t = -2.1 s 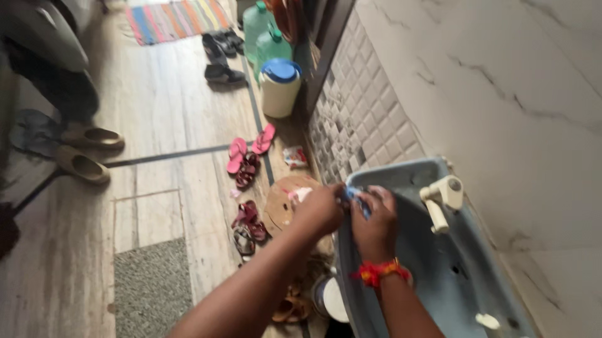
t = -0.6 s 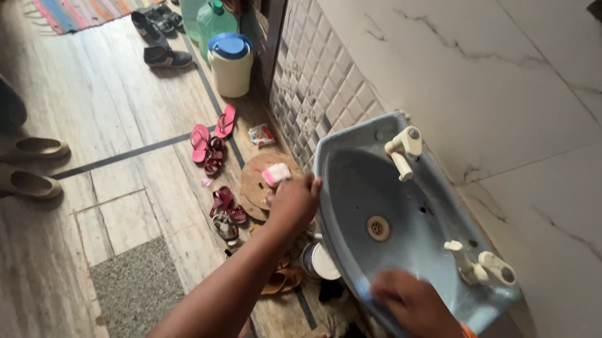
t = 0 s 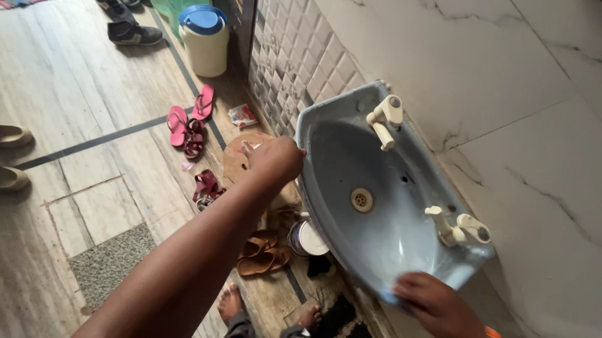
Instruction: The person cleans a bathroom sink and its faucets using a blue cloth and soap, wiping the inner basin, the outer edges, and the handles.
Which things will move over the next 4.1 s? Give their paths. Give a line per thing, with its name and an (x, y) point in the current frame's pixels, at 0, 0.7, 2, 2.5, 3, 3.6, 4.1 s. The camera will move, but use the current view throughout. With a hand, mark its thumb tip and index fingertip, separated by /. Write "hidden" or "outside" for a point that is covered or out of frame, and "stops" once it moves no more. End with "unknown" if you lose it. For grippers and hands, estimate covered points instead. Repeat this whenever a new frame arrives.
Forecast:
blue cloth: (389, 297) (405, 292) (318, 215) (383, 100) (382, 123) (381, 101) (382, 87)
left hand: (304, 153)/(289, 155) (318, 190)/(291, 172) (297, 132)/(290, 116) (352, 133)/(344, 111) (379, 121)/(382, 101) (370, 118)/(378, 101) (367, 116)/(374, 106)
right hand: (400, 302)/(390, 285) (412, 313)/(407, 297) (332, 235)/(328, 217) (386, 109)/(389, 99) (390, 116)/(393, 115) (385, 105)/(386, 103) (387, 94)/(389, 92)

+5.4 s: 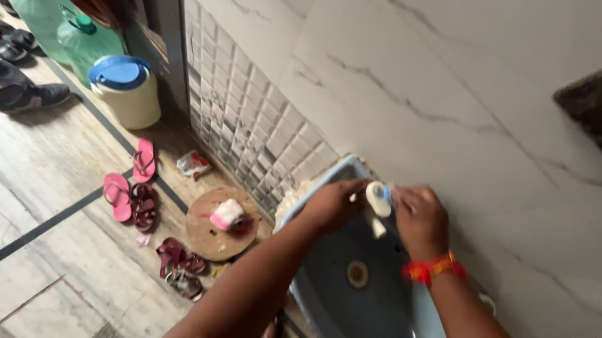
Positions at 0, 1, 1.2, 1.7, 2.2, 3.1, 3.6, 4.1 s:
blue cloth: (387, 192) (380, 204) (381, 201) (382, 194) (378, 185) (385, 185) (382, 188) (386, 183)
left hand: (363, 204)/(371, 182) (358, 201)/(367, 179) (358, 194)/(365, 177) (367, 206)/(373, 182) (364, 204)/(360, 180) (359, 205)/(350, 185) (380, 217)/(362, 208) (380, 210)/(363, 200)
right hand: (388, 194)/(385, 186) (378, 199)/(379, 196) (379, 202)/(378, 197) (385, 197)/(388, 194) (384, 190)/(382, 185) (392, 190)/(388, 181) (398, 205)/(375, 187) (409, 196)/(369, 178)

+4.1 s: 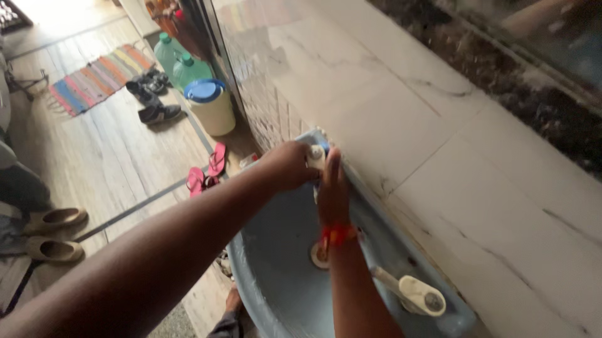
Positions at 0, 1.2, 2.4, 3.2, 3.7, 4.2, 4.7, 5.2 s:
blue cloth: (325, 149) (321, 181) (312, 157) (246, 151) (303, 223) (290, 219) (273, 185) (300, 148)
left hand: (318, 177)/(308, 169) (320, 176)/(307, 165) (305, 168)/(306, 162) (245, 160)/(249, 149) (302, 209)/(306, 225) (284, 207)/(299, 215) (270, 189)/(275, 198) (294, 161)/(301, 152)
right hand: (340, 158)/(319, 149) (339, 186)/(328, 169) (323, 206)/(334, 193) (274, 205)/(274, 198) (433, 321)/(448, 314) (265, 259)/(287, 230) (273, 199)/(279, 178) (304, 157)/(320, 145)

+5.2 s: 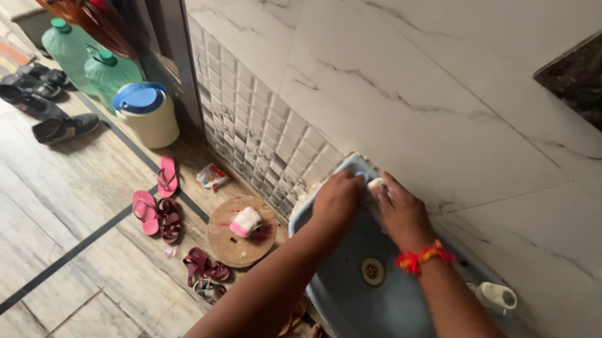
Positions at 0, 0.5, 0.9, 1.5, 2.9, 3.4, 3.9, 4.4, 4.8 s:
blue cloth: (361, 177) (357, 175) (364, 173) (364, 178) (369, 183) (367, 195) (372, 177) (369, 191) (370, 196)
left hand: (357, 192)/(361, 180) (353, 194)/(358, 192) (359, 187)/(362, 183) (363, 189)/(360, 186) (368, 194)/(363, 187) (365, 208)/(366, 191) (368, 190)/(366, 178) (364, 203)/(364, 191) (366, 213)/(368, 203)
right hand: (379, 189)/(388, 175) (376, 175)/(374, 171) (380, 173)/(373, 170) (384, 173)/(377, 171) (389, 177)/(379, 177) (391, 175)/(378, 175) (390, 177)/(380, 176) (393, 172)/(381, 170) (397, 170)/(384, 168)

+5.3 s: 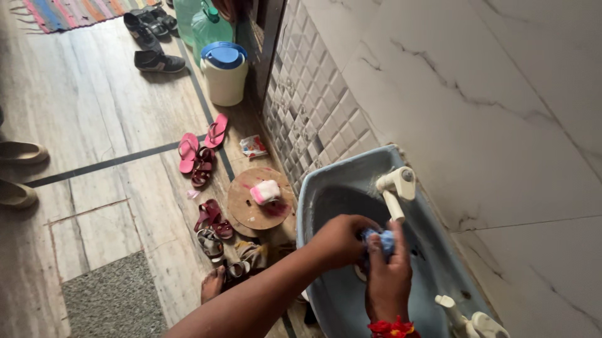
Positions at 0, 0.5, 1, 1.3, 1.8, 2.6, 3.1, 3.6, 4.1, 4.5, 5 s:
blue cloth: (379, 243) (379, 179) (377, 193) (376, 201) (387, 202) (394, 198) (388, 192) (384, 192) (382, 190) (375, 186) (376, 186)
left hand: (371, 248)/(376, 231) (322, 192)/(332, 178) (323, 184)/(329, 181) (339, 193)/(347, 182) (374, 200)/(375, 202) (385, 210)/(395, 196) (375, 197)/(376, 196) (371, 191)/(370, 193) (367, 178)/(363, 181) (356, 176)/(350, 179) (352, 177)/(349, 176)
right hand: (374, 237)/(391, 224) (362, 206)/(362, 185) (384, 211)/(377, 193) (391, 224)/(381, 199) (420, 201)/(425, 201) (408, 203)/(410, 198) (399, 193)/(404, 194) (397, 192)/(406, 196) (405, 200)/(412, 201) (404, 200)/(412, 203) (401, 204)/(409, 205)

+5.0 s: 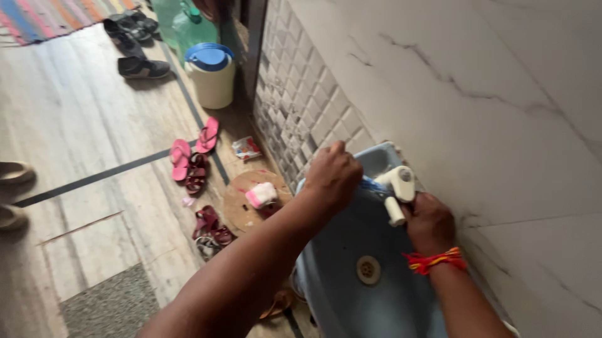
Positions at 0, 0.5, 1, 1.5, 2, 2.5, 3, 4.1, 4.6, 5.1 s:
blue cloth: (374, 186) (376, 187) (396, 193) (388, 251) (356, 217) (363, 189) (367, 186) (377, 199) (379, 189) (364, 231)
left hand: (350, 179)/(346, 178) (357, 179)/(352, 178) (374, 201)/(369, 201) (354, 255)/(351, 252) (344, 198)/(347, 194) (364, 175)/(367, 178) (351, 170)/(368, 155) (347, 166)/(368, 157) (349, 168)/(368, 161) (348, 184)/(372, 175)
right hand: (401, 203)/(409, 203) (399, 207)/(401, 202) (410, 209)/(417, 207) (408, 248)/(396, 237) (366, 206)/(368, 202) (351, 208)/(358, 192) (346, 213)/(360, 188) (345, 223)/(366, 189) (352, 226)/(355, 225) (356, 238)/(361, 225)

